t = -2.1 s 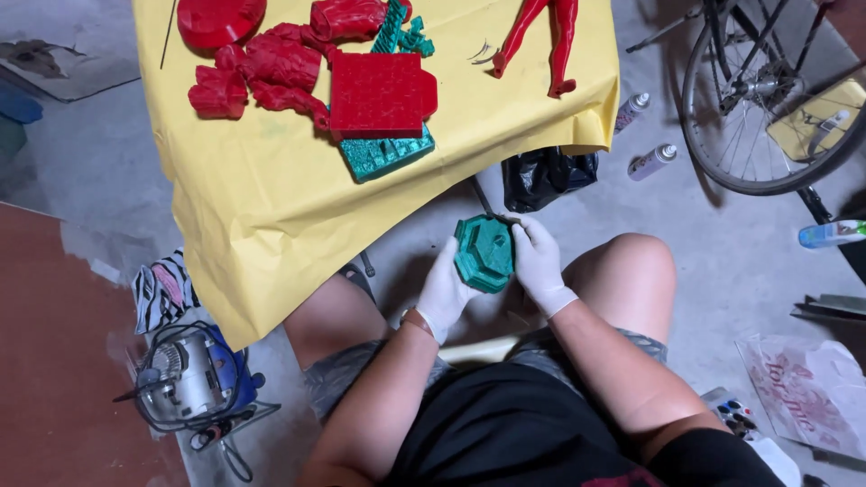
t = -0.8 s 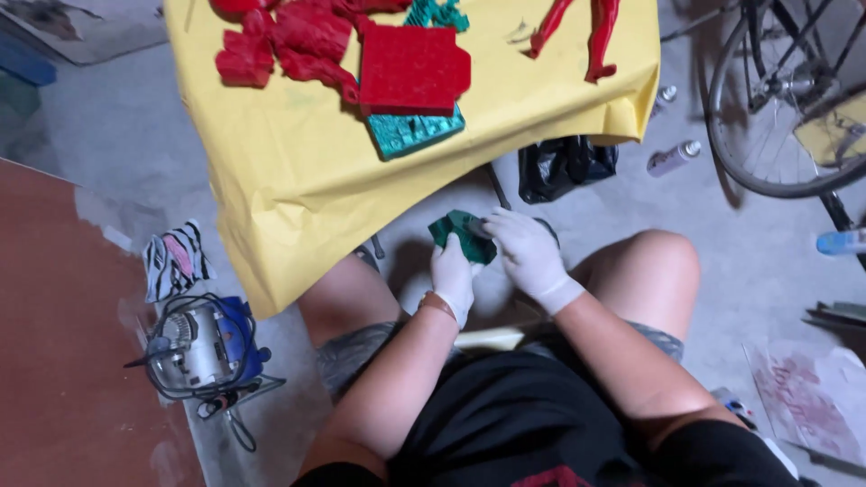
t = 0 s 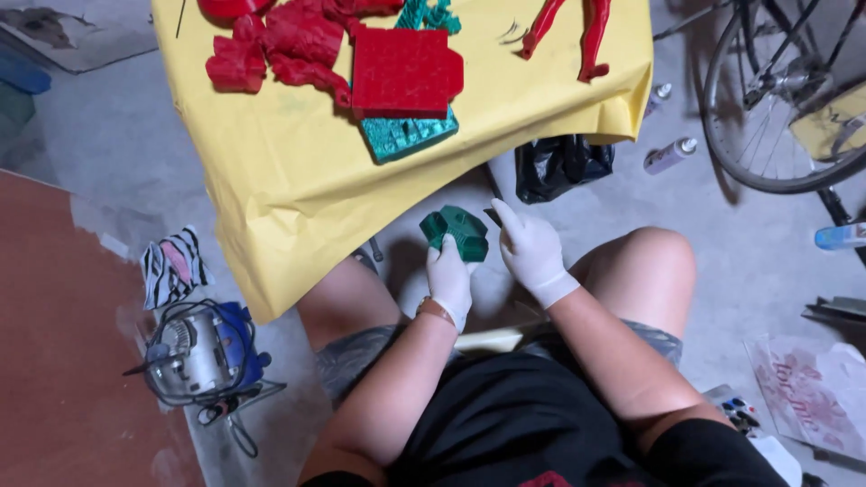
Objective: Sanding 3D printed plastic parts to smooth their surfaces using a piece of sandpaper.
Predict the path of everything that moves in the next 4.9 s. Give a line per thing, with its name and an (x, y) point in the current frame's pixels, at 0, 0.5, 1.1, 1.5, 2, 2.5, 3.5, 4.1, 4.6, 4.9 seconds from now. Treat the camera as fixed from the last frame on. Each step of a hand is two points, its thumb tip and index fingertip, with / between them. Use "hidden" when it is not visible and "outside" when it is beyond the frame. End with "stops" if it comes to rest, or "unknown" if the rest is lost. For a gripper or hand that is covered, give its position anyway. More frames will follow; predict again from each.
green octagonal 3D printed base: (455, 233) (454, 231) (461, 237) (471, 237) (480, 233) (484, 233) (494, 245) (498, 217) (514, 226) (507, 232)
small gray piece of sandpaper: (492, 216) (484, 228) (477, 242) (491, 224) (524, 196) (521, 208) (522, 225) (576, 204) (562, 199) (541, 218)
left hand: (449, 229)/(450, 228) (458, 232)/(461, 231) (455, 232)/(459, 233) (452, 234)/(461, 236) (454, 234)/(464, 235) (458, 235)/(468, 233) (472, 240)/(475, 239) (474, 229)/(473, 213) (492, 241)/(488, 224) (490, 245)/(487, 225)
right hand: (512, 231)/(497, 201) (479, 235)/(477, 234) (485, 250)/(474, 237) (502, 233)/(487, 225) (537, 210)/(524, 188) (527, 216)/(518, 200) (510, 221)/(514, 205) (583, 190)/(592, 192) (580, 205)/(572, 188) (565, 245)/(545, 224)

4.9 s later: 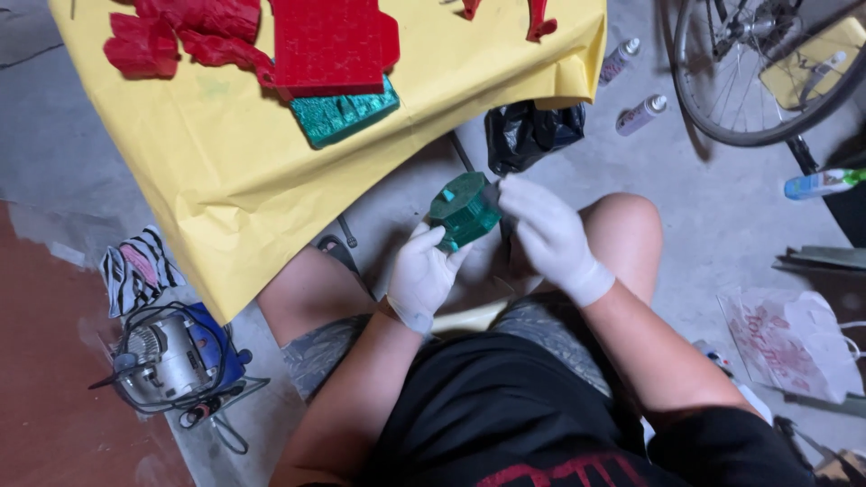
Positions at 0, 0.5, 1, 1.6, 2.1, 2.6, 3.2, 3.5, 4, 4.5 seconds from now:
green octagonal 3D printed base: (465, 210) (460, 207) (455, 210) (468, 213) (473, 201) (462, 213) (457, 209) (450, 207) (455, 193) (447, 202)
small gray piece of sandpaper: (495, 193) (519, 171) (492, 202) (514, 190) (517, 166) (511, 167) (484, 212) (478, 213) stops
left hand: (449, 225)/(444, 204) (445, 219)/(431, 216) (446, 220)/(429, 225) (450, 226)/(441, 215) (472, 232)/(428, 199) (448, 207)/(435, 201) (443, 198)/(440, 207) (439, 197)/(432, 208) (442, 191)/(443, 191) (443, 200)/(447, 202)
right hand: (522, 220)/(500, 200) (538, 189)/(523, 173) (496, 245)/(473, 232) (523, 192)/(508, 181) (523, 180)/(519, 162) (525, 182)/(510, 163) (501, 234)/(482, 220) (499, 241)/(475, 220) (489, 236)/(468, 218) (498, 235)/(476, 214)

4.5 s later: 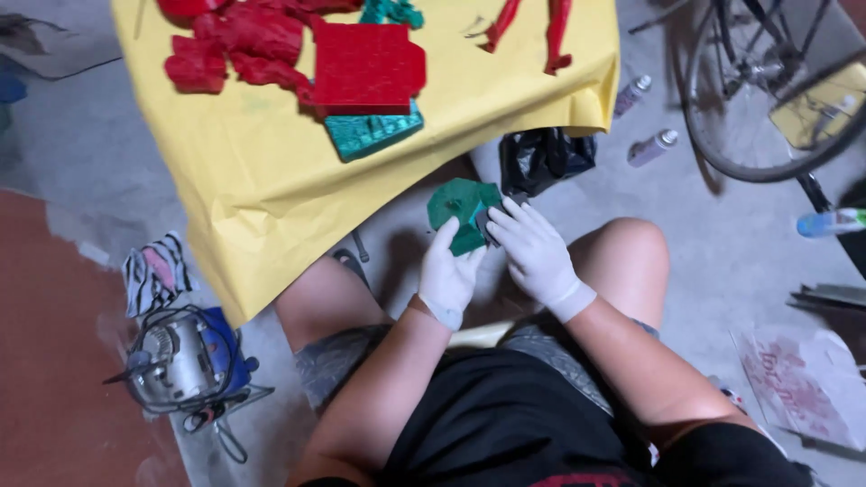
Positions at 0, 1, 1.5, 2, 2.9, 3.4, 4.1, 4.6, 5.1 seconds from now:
green octagonal 3D printed base: (463, 214) (460, 218) (458, 212) (448, 212) (222, 135) stops
red square 3D printed base: (368, 68) (368, 68) (368, 68) (368, 68) (368, 68) (376, 57) outside outside (481, 212)
small gray piece of sandpaper: (487, 222) (493, 218) (474, 236) (474, 227) (531, 209) (533, 208) (527, 206) (530, 199) (545, 194)
left hand: (459, 211)/(463, 214) (457, 209)/(465, 212) (451, 202)/(465, 210) (458, 213)/(468, 219) (172, 125)/(173, 124) (384, 72)/(318, 21) outside outside (476, 228)/(470, 197)
right hand: (511, 247)/(491, 226) (514, 243)/(491, 226) (498, 268)/(465, 254) (490, 246)/(465, 233) (537, 194)/(534, 185) (537, 190)/(532, 182) (530, 191)/(529, 179) (546, 188)/(531, 173) (551, 181)/(556, 170)

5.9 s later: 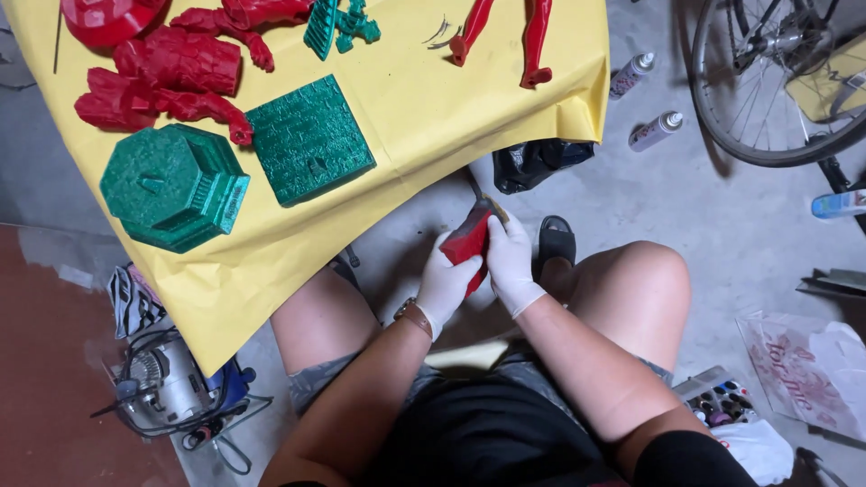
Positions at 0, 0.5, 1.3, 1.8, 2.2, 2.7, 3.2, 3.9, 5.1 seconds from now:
red square 3D printed base: (467, 246) (451, 230) (452, 253) (450, 252) (449, 254) (450, 253) (458, 248) (461, 250) (456, 238)
small gray piece of sandpaper: (494, 211) (420, 244) (459, 211) (459, 210) (445, 215) (457, 215) (463, 203) (472, 202) (480, 213)
left hand: (483, 253)/(468, 234) (459, 243)/(452, 237) (461, 248)/(455, 241) (460, 242)/(455, 238) (472, 251)/(469, 240) (470, 264)/(463, 238) (474, 259)/(460, 225) (467, 264)/(460, 234) (450, 247)/(441, 228)
right hand: (487, 214)/(488, 204) (434, 257)/(413, 241) (467, 223)/(459, 204) (466, 226)/(457, 205) (454, 235)/(442, 216) (457, 235)/(449, 217) (470, 220)/(460, 203) (476, 220)/(468, 201) (482, 222)/(480, 208)

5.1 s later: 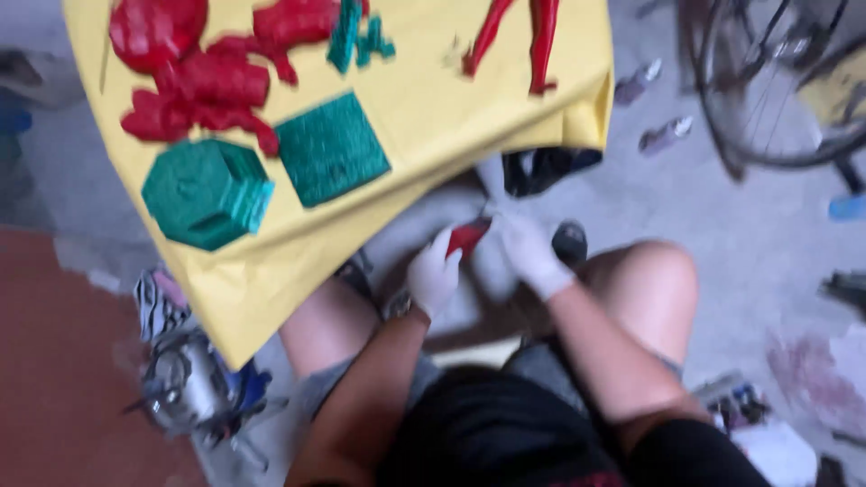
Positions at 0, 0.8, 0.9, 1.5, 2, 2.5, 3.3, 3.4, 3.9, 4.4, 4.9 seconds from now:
small gray piece of sandpaper: (489, 215) (461, 224) (461, 224) (458, 228) (465, 227) (473, 232) (473, 234) (470, 231) (460, 231) (483, 213) (486, 202)
left hand: (460, 248)/(451, 230) (453, 251)/(453, 231) (455, 254)/(457, 235) (454, 253)/(451, 243) (456, 254)/(462, 236) (453, 254)/(459, 234) (444, 247)/(452, 235) (444, 249)/(450, 236) (440, 243)/(445, 236) (444, 244)/(455, 236) (441, 228)/(433, 219)
right hand: (491, 223)/(489, 210) (477, 241)/(463, 223) (476, 240)/(462, 222) (473, 245)/(461, 225) (481, 238)/(469, 223) (478, 236)/(475, 224) (479, 234)/(474, 224) (478, 232)/(473, 223) (473, 240)/(462, 227) (486, 219)/(478, 207) (502, 219)/(489, 198)

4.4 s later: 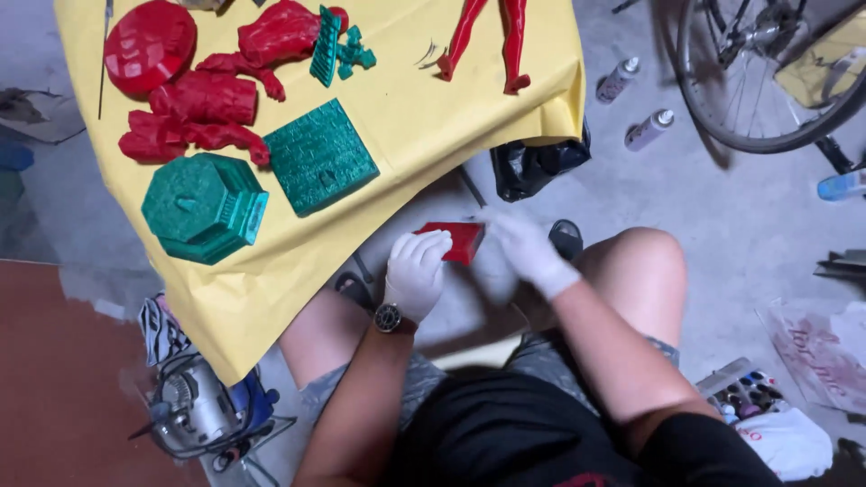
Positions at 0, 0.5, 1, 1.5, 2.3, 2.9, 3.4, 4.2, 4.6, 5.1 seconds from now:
red square 3D printed base: (451, 242) (452, 253) (452, 254) (452, 247) (451, 242) (454, 241) (450, 264) (444, 264) (450, 261) (459, 283)
small gray piece of sandpaper: (478, 219) (479, 207) (479, 218) (486, 219) (483, 230) (474, 225) (495, 212) (480, 220) (493, 227) (453, 240)
left hand: (441, 250)/(451, 241) (437, 235)/(430, 228) (442, 235)/(427, 233) (441, 240)/(429, 239) (449, 246)/(428, 240) (457, 248)/(436, 239) (443, 239)/(434, 235) (439, 240)/(448, 242) (446, 239)/(433, 235) (465, 264)/(456, 261)
right hand: (481, 224)/(473, 213) (496, 223)/(481, 204) (490, 230)/(477, 211) (484, 227)/(477, 217) (482, 222)/(484, 217) (482, 233)/(473, 220) (504, 219)/(494, 203) (492, 231)/(478, 216) (500, 224)/(506, 218) (468, 254)/(452, 239)

